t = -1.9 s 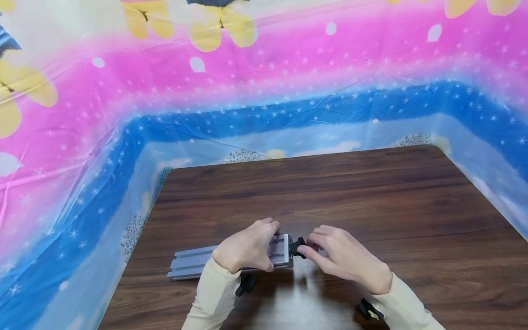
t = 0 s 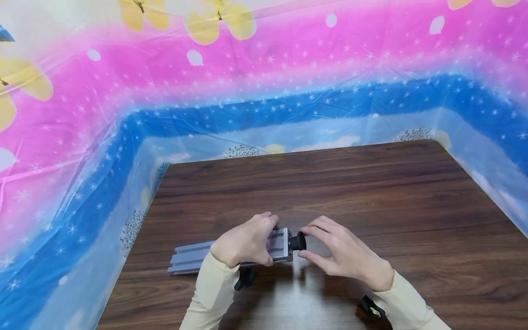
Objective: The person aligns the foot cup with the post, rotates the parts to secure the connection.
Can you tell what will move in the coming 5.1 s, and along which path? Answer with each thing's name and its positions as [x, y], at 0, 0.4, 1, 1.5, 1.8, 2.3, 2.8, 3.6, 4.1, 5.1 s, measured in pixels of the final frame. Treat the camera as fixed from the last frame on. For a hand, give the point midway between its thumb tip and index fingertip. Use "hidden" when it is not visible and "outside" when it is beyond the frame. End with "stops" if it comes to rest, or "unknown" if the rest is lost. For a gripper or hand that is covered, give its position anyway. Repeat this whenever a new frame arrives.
left hand: [268, 244] [268, 244] [268, 245] [269, 244] [269, 243] [269, 244] [268, 244] [271, 246] [270, 245] [275, 252]
right hand: [293, 240] [297, 243] [294, 240] [300, 245] [294, 242] [297, 246] [295, 243] [297, 244] [294, 243] [297, 250]

